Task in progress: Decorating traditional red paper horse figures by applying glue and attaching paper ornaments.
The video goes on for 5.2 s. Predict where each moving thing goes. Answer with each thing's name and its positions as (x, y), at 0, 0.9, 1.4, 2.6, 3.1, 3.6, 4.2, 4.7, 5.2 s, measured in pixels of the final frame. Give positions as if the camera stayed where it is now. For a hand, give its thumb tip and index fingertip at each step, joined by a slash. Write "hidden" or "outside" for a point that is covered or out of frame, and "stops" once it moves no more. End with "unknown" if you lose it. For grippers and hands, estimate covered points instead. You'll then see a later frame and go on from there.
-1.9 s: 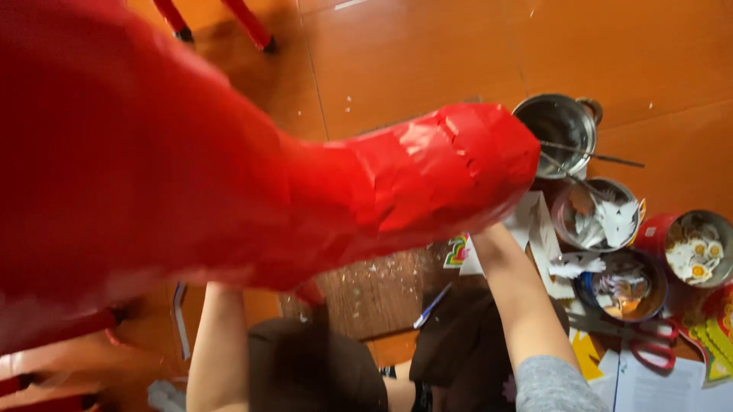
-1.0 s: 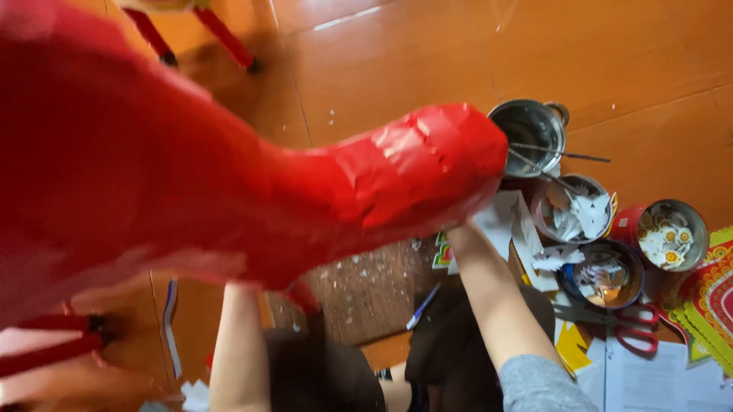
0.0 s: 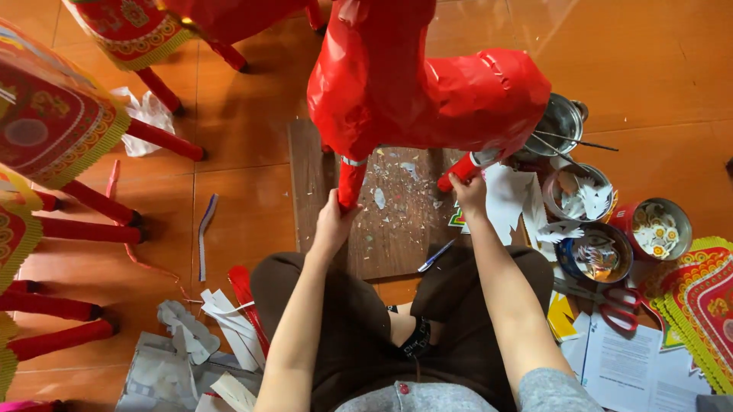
thin glue brush with white tip: (554, 150) (554, 150) hidden (507, 79) (415, 64) (406, 72) (403, 179) (469, 166) (505, 162)
left hand: (363, 208)/(345, 195) (318, 242)/(312, 232) (322, 245)/(321, 239) (350, 235)/(341, 203) (352, 231)/(342, 220) (351, 231)/(342, 220) (355, 229)/(342, 207) (357, 228)/(344, 211) (357, 229)/(345, 212)
right hand: (453, 174)/(465, 168) (476, 209)/(477, 208) (555, 154)/(548, 142) (512, 167)/(507, 151) (432, 147)/(429, 127) (425, 144)/(432, 133) (421, 218)/(419, 209) (463, 206)/(458, 198) (477, 196)/(481, 192)

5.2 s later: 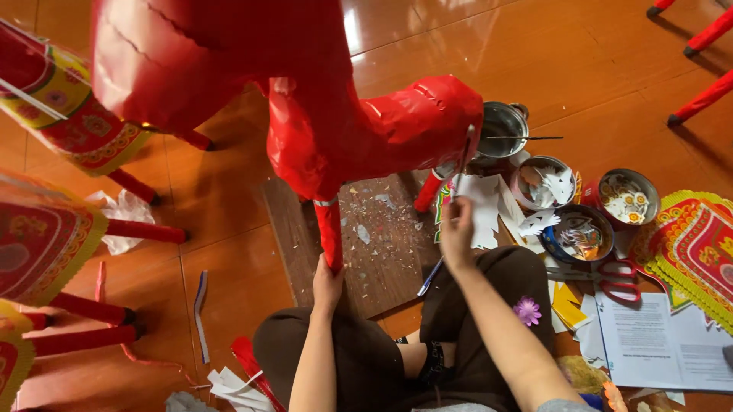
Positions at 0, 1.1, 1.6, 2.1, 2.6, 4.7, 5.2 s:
thin glue brush with white tip: (462, 169) (476, 160) (489, 156) (334, 208) (498, 174) (506, 163) (506, 163)
red and yellow fringed paper saddle sheet: (704, 257) (704, 257) (704, 257) (704, 257) (704, 257) outside outside
right hand: (447, 207)/(449, 202) (484, 188)/(472, 181) (484, 180)/(480, 180) (349, 241)/(349, 237) (493, 191)/(484, 187) (668, 264)/(680, 264) (672, 265)/(682, 266)

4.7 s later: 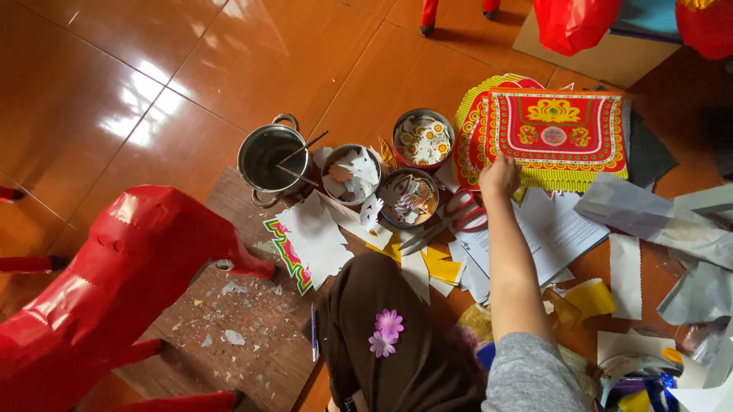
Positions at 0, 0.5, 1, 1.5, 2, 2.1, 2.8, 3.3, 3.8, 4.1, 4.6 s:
red and yellow fringed paper saddle sheet: (554, 137) (548, 137) (550, 154) (410, 320) outside outside outside outside outside outside outside
right hand: (489, 167)/(497, 160) (490, 168)/(498, 162) (571, 157)/(569, 153) (469, 247)/(475, 231) outside outside outside (311, 370)/(321, 369) (325, 307)/(336, 296) (316, 271)/(335, 266) (290, 194)/(284, 183)

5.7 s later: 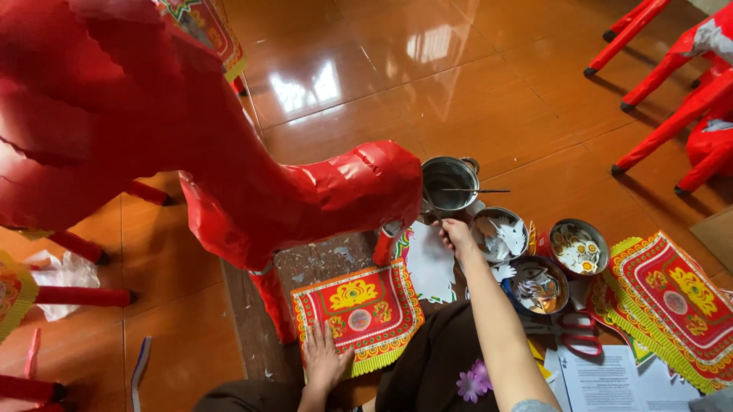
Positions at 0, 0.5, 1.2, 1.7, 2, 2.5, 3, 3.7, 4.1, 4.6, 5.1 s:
thin glue brush with white tip: (434, 208) (420, 260) (388, 324) (390, 323) (368, 305) (391, 337) (386, 295) (445, 252) (452, 215) hidden hidden
left hand: (353, 346)/(324, 320) (358, 354)/(329, 325) (359, 368)/(326, 324) (359, 367)/(325, 324) (359, 368)/(325, 325) (360, 367)/(326, 324) (358, 367)/(324, 324) (359, 367)/(326, 324) (361, 366)/(326, 324) (336, 340)/(324, 328) outside
right hand: (444, 222)/(433, 224) (441, 274)/(435, 277) (403, 313)/(401, 315) (408, 313)/(406, 313) (386, 301)/(384, 302) (405, 322)/(404, 323) (402, 290)/(404, 290) (441, 262)/(441, 251) (449, 222)/(456, 201) outside (361, 404)/(357, 393)

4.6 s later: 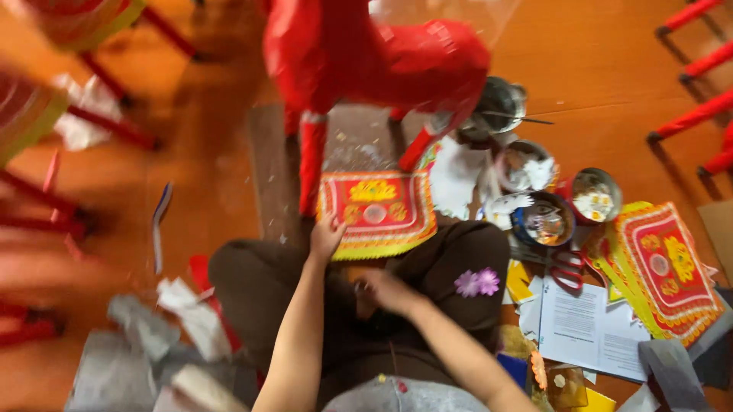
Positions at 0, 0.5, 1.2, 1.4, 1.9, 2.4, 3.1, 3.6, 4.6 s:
grey scalloped paper cutout: (144, 326) (144, 326) (144, 327) (220, 291) (369, 206) (380, 208) (381, 208) (373, 216) (373, 216)
left hand: (351, 223)/(340, 211) (224, 271)/(224, 274) (148, 346)/(140, 342) (204, 288)/(192, 278) (369, 208)/(368, 195) (386, 195)/(385, 179) (385, 207)/(384, 189) (366, 231)/(366, 210) (324, 233)/(307, 228)
right hand: (361, 289)/(348, 279) (365, 277)/(362, 269) (353, 280)/(351, 272) (339, 279)/(336, 270) (364, 225)/(368, 218) (384, 220)/(386, 215) (376, 241)/(374, 227) (367, 255)/(367, 242) (362, 252)/(362, 259)

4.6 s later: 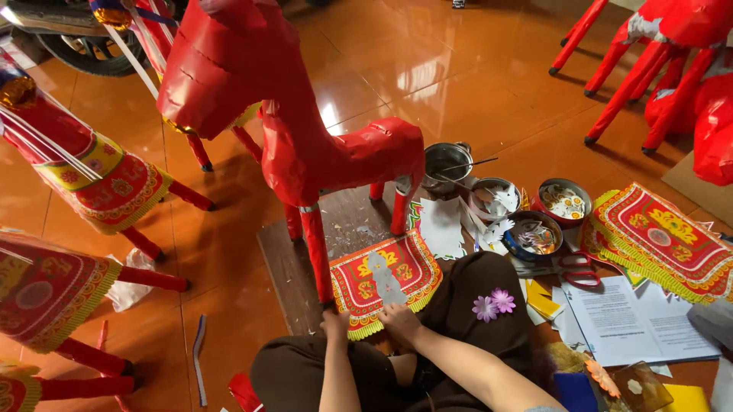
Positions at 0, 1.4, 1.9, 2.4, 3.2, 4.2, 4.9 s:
red and yellow fringed paper saddle sheet: (384, 283) (388, 278) (385, 268) (370, 307) (381, 205) (371, 188) (372, 185)
grey scalloped paper cutout: (385, 280) (393, 281) (389, 263) (388, 237) (385, 193) (376, 177) (378, 174)
left hand: (347, 308)/(331, 311) (350, 307)/(340, 302) (340, 280)/(339, 280) (362, 273)/(369, 269) (317, 178)/(318, 183) (314, 180)/(307, 186) (310, 175)/(304, 181)
right hand: (385, 314)/(387, 319) (389, 315)/(390, 314) (387, 300)/(384, 300) (381, 288)/(372, 264) (431, 154)/(432, 150) (419, 134)/(422, 139) (419, 130)/(422, 136)

